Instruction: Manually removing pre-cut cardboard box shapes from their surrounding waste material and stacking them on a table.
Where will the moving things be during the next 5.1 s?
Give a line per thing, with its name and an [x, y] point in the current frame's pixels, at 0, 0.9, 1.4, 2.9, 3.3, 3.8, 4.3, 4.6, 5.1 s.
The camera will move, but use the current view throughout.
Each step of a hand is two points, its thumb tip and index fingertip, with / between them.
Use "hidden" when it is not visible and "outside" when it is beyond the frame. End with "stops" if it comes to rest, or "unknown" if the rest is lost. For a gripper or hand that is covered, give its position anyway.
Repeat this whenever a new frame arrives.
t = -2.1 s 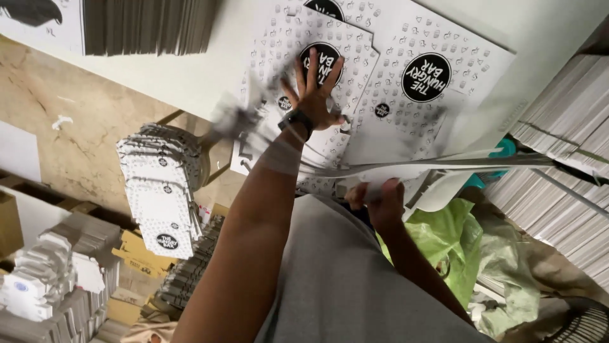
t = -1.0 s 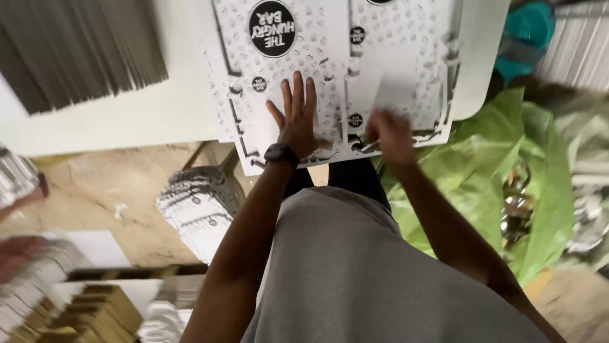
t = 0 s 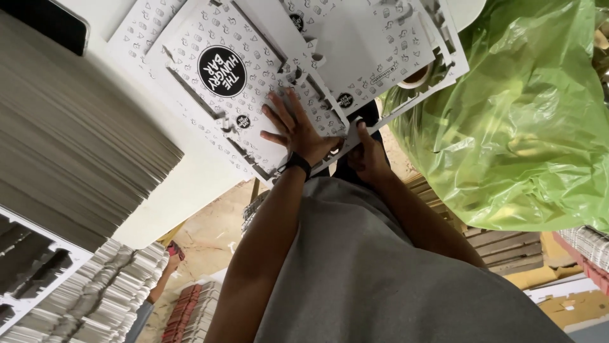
white cardboard waste frame: [309, 71] [311, 68] [310, 71] [313, 65] [286, 85] [277, 94] [281, 103] [289, 122] [264, 197]
left hand: [341, 140]/[288, 90] [317, 143]/[289, 92] [326, 151]/[294, 99] [229, 200]/[217, 149] [196, 184]/[168, 133] [185, 187]/[165, 146] [195, 216]/[168, 167] [175, 275]/[159, 233] outside
right hand: [362, 124]/[353, 148] [342, 131]/[348, 140] [347, 134]/[354, 145] outside outside [404, 31]/outside outside outside outside

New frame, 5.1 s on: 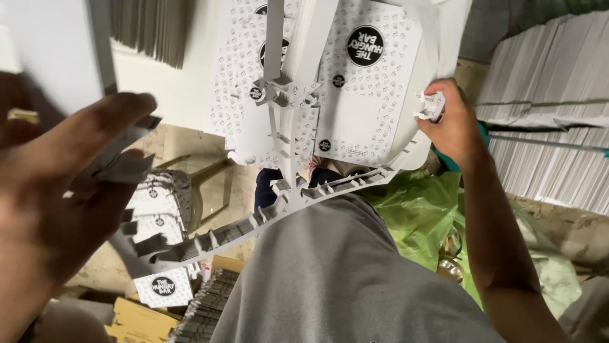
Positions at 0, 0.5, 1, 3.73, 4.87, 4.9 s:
white cardboard waste frame: [290, 100] [220, 160] [114, 320] outside outside outside
right hand: [419, 120]/[428, 97] [356, 133]/[345, 103] [252, 205]/[228, 189] outside [307, 55]/[329, 47] [318, 81]/[339, 78]

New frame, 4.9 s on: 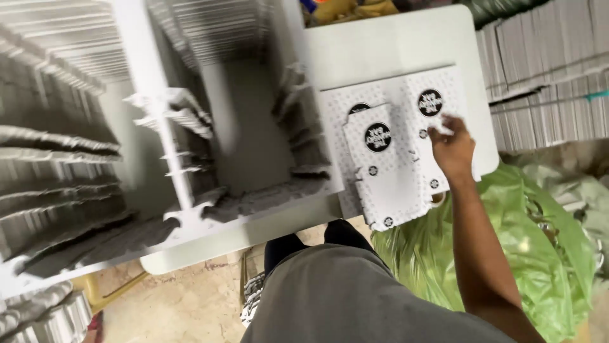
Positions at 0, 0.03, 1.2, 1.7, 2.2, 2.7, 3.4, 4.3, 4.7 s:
bundle of printed cut-out box blanks: [386, 168] [386, 168] [406, 252] outside outside outside outside [305, 333] [305, 333]
roll of clear plastic wrap: [438, 198] [438, 198] hidden hidden hidden [415, 257] [411, 245] [439, 190] [439, 190]
left hand: [91, 232]/[34, 191] [166, 241]/[134, 211] [405, 301]/[400, 280] outside [351, 332]/[344, 321] outside outside [349, 208]/[331, 207] [341, 203]/[327, 203]
right hand: [431, 128]/[443, 116] [431, 141]/[442, 131] [449, 257]/[432, 238] [374, 333]/[362, 321] [415, 252]/[415, 243] [416, 261]/[416, 251] [422, 256]/[421, 251] [468, 160]/[467, 160] [468, 162]/[469, 159]

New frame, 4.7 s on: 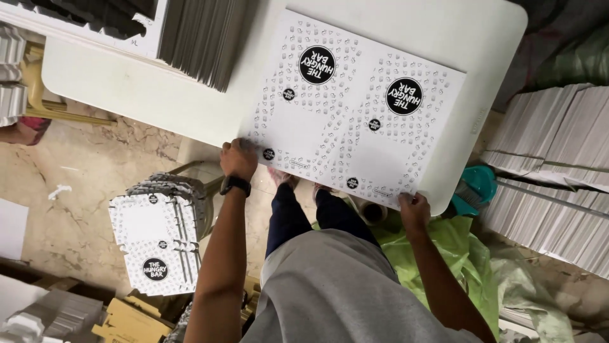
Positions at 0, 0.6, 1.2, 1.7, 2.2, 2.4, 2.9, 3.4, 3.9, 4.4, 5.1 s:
batch of printed pre-cut sheets: [350, 110] [347, 105] [332, 122] [315, 140] [313, 144] [314, 141] [312, 140] [310, 135] [313, 126] [336, 127] [326, 125]
left hand: [252, 150]/[241, 143] [253, 137]/[243, 139] [233, 155]/[228, 161] [321, 197]/[314, 197] [326, 199]/[318, 206] [325, 199]/[316, 207] [325, 199]/[317, 206] [324, 204]/[316, 203] [347, 218]/[385, 183] [346, 223]/[378, 178] [344, 201]/[379, 184]
right hand: [399, 194]/[409, 195] [391, 188]/[411, 186] [416, 184]/[416, 191] [370, 208]/[390, 201] [329, 206]/[332, 152] [335, 200]/[335, 151] [334, 196]/[333, 150] [347, 187]/[333, 149] [364, 221]/[346, 220] [364, 226]/[344, 228] [348, 213]/[333, 229]

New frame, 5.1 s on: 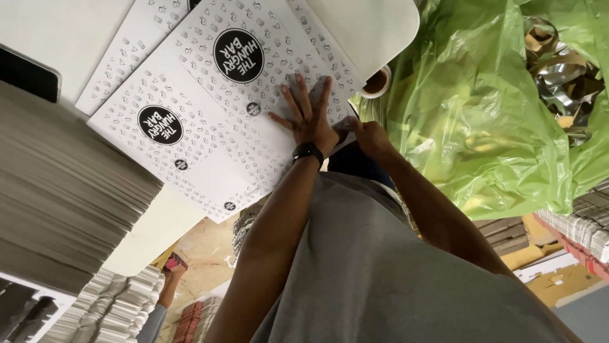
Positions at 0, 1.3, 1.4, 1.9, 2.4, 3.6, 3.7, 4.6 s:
batch of printed pre-cut sheets: [224, 107] [217, 103] [216, 110] [218, 118] [211, 124] [220, 117] stops
left hand: [324, 126]/[328, 77] [336, 124]/[319, 71] [326, 124]/[314, 77] [274, 17]/[197, 20] [255, 26]/[198, 22] [308, 70]/[245, 28] [308, 83]/[254, 28] [328, 78]/[262, 31]
right hand: [347, 116]/[354, 139] [348, 124]/[373, 130] [333, 74]/[349, 73] outside [265, 61]/[270, 60] [279, 12]/[291, 55] [283, 6]/[282, 44] [302, 70]/[322, 68]

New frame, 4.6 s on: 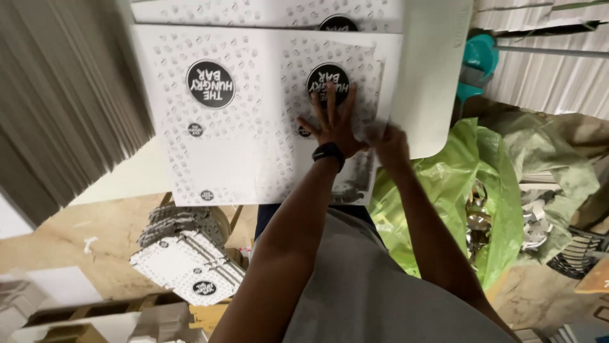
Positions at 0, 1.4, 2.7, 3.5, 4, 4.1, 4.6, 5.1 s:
batch of printed pre-cut sheets: [266, 119] [268, 118] [263, 119] [271, 119] [265, 122] [258, 137] [252, 129] [252, 126]
left hand: [368, 146]/[354, 85] [345, 140]/[350, 87] [367, 133]/[360, 82] [296, 65]/[291, 26] [287, 64]/[273, 44] [285, 91]/[282, 86] [284, 88]/[281, 86] [282, 84]/[271, 80]
right hand: [361, 130]/[370, 137] [365, 132]/[371, 132] [339, 146]/[347, 144] [374, 146]/[379, 134] [284, 103]/[292, 118] [288, 104]/[292, 117] [283, 115]/[292, 132] [296, 130]/[302, 140]

